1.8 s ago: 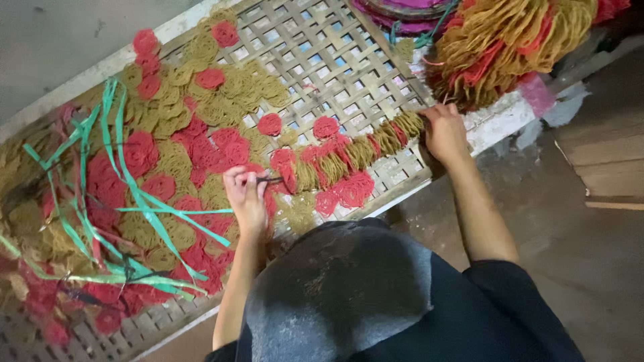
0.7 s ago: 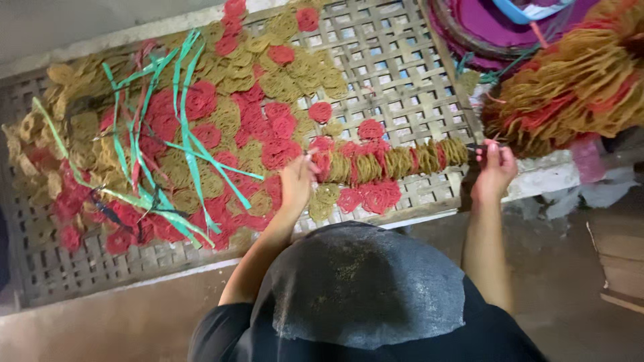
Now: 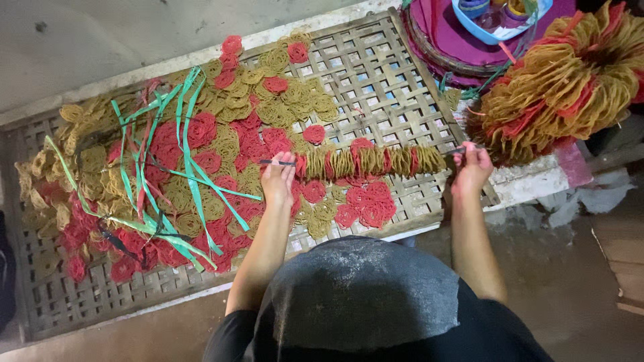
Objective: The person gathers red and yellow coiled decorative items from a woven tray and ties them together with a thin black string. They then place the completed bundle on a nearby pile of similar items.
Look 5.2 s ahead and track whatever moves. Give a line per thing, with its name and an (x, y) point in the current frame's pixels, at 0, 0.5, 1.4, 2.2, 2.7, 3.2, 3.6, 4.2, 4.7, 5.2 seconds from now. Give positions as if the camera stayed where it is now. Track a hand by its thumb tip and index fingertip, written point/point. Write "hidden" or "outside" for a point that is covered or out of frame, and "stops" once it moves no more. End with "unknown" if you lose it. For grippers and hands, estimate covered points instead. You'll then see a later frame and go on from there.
strung bundle of red and yellow coils: (370, 162) (360, 167) (356, 179) (332, 184) (331, 185) (340, 174) (344, 180) (339, 177) (335, 172) (340, 175)
left hand: (274, 154)/(282, 149) (350, 140)/(359, 142) (348, 155)/(351, 143) (334, 165)/(341, 162) (334, 158)/(338, 154) (322, 157)/(319, 147) (346, 162)/(348, 156) (334, 164)/(338, 156) (314, 156)/(322, 161) (338, 157)/(343, 154)
right hand: (474, 135)/(468, 135) (363, 127)/(362, 123) (359, 140)/(361, 136) (349, 163)/(350, 159) (346, 171)/(342, 166) (379, 171)/(381, 169) (367, 162)/(363, 159) (351, 160)/(347, 157) (370, 152)/(369, 152) (358, 146)/(358, 143)

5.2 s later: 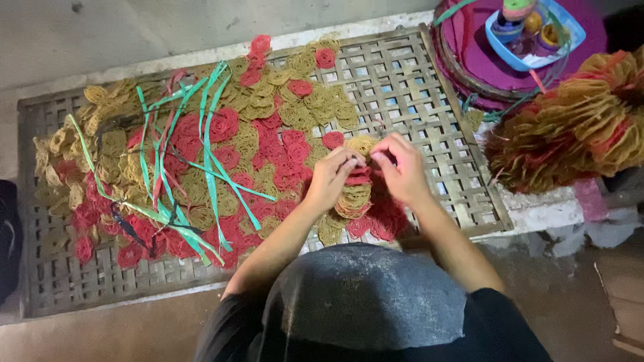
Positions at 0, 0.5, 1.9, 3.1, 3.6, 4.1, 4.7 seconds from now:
strung bundle of red and yellow coils: (355, 183) (352, 192) (348, 190) (339, 190) (339, 189) (346, 184) (346, 185)
left hand: (354, 165)/(360, 163) (358, 165)/(362, 159) (355, 162)/(356, 150) (335, 172)/(338, 177) (339, 163)/(343, 168) (320, 161)/(317, 159) (322, 159)/(323, 162)
right hand: (377, 156)/(376, 154) (364, 160)/(364, 155) (361, 158)/(362, 155) (344, 175)/(348, 166) (344, 171)/(354, 162) (367, 176)/(371, 169) (374, 186)/(377, 185)

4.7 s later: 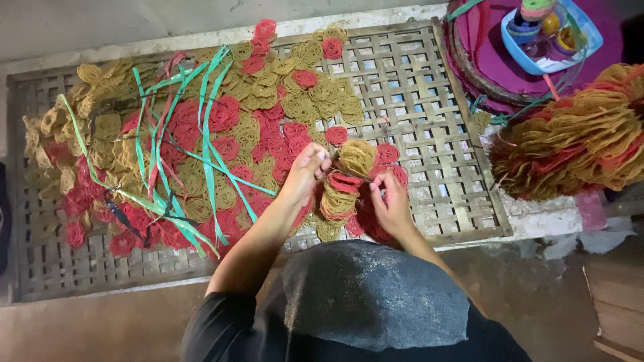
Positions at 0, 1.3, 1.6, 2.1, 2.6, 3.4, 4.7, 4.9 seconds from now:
strung bundle of red and yellow coils: (346, 181) (341, 182) (345, 184) (355, 178) (377, 166) outside (385, 172) (380, 173)
left hand: (322, 153)/(324, 156) (334, 167)/(351, 159) (340, 167)/(355, 159) (292, 141)/(343, 146) (349, 131)/(376, 135) (370, 144)/(381, 135) (348, 145)/(379, 155) (344, 144)/(374, 153)
right hand: (374, 183)/(378, 183) (373, 168)/(372, 165) (374, 163)/(373, 165) (397, 187)/(384, 147) (419, 172)/(425, 155) outside (622, 155)/(597, 106) (643, 182)/(615, 139)

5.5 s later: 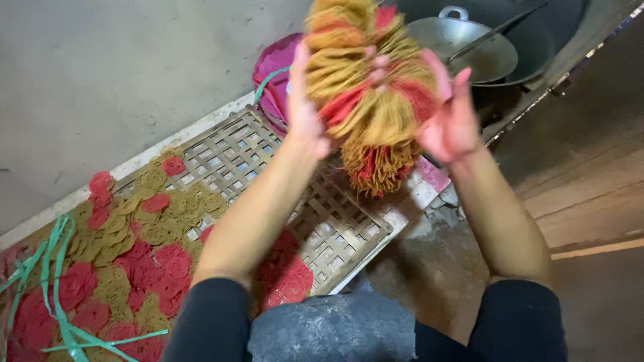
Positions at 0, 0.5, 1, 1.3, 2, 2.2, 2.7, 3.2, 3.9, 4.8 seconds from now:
strung bundle of red and yellow coils: (368, 75) (409, 93) stops
bunch of green plastic strips: (45, 292) (45, 292) (45, 292) (45, 292) (45, 292) (45, 292) (45, 292) (45, 292) (45, 292) (82, 320)
left hand: (300, 49)/(365, 56) (357, 77)/(350, 72) (406, 92)/(399, 87) (380, 94)/(382, 64) (289, 185)/(282, 162) (246, 251)/(250, 231) outside/(177, 346) outside (123, 333)/(88, 324) (113, 328)/(58, 320)
right hand: (459, 79)/(418, 55) (450, 77)/(448, 62) (418, 85)/(422, 33) (414, 78)/(435, 25) (389, 163)/(385, 153) (345, 178)/(335, 151) (347, 167)/(351, 131) (226, 299)/(217, 277) (136, 292)/(146, 281) (316, 133)/(317, 138)

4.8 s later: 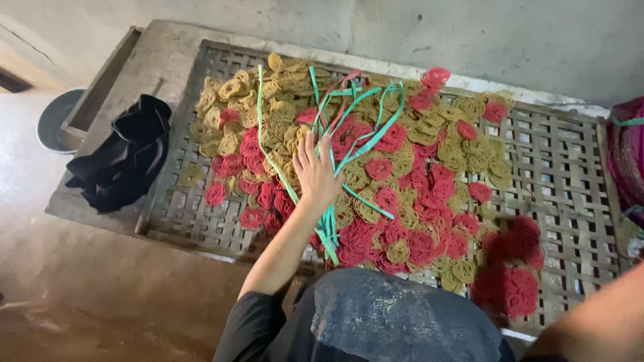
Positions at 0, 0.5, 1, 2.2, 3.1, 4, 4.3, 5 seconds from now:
bunch of green plastic strips: (334, 151) (306, 117) (205, 127) (213, 133) stops
thin black string: hidden hidden (569, 207) (434, 187) hidden (504, 209) hidden hidden
heap of loose red and yellow coils: (367, 166) (367, 166) (367, 166) (367, 166) (343, 171) (406, 175) (437, 175) (432, 180)
left hand: (336, 173)/(326, 137) (301, 105)/(301, 74) (208, 159)/(182, 123) (430, 205)/(435, 226) (294, 183)/(268, 171) (455, 177)/(446, 146) (440, 193)/(441, 181) (457, 196)/(446, 173)

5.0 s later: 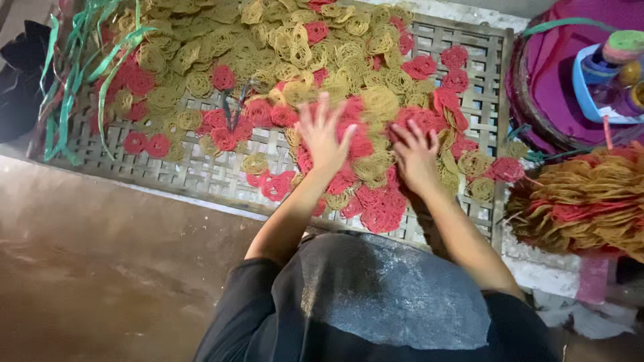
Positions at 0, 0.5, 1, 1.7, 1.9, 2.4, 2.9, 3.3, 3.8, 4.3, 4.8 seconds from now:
thin black string: hidden hidden hidden hidden hidden (418, 110) (464, 134) (451, 169) (449, 179) (466, 229) (481, 213)
single yellow coil: hidden hidden hidden hidden hidden hidden (396, 133) (389, 159) (399, 181) (427, 204) (429, 197)
heap of loose red and yellow coils: (322, 106) (292, 91) (292, 91) (311, 99) (317, 101) (326, 103) stops
left hand: (356, 125)/(344, 100) (406, 120)/(446, 121) (410, 169)/(492, 174) (322, 48)/(314, 39) (351, 80)/(346, 62) (306, 59)/(305, 49) (381, 131)/(388, 116) (386, 156)/(396, 140) (389, 177)/(412, 174) (421, 199)/(422, 190) (438, 195)/(445, 187)
right hand: (395, 153)/(395, 147) (452, 155)/(441, 165) (370, 20)/(369, 35) (337, 39)/(328, 35) (376, 69)/(368, 65) (585, 141)/(565, 148) (481, 194)/(477, 182) (402, 179)/(395, 196) (400, 188)/(391, 197) (517, 266)/(526, 237) (444, 205)/(436, 198)

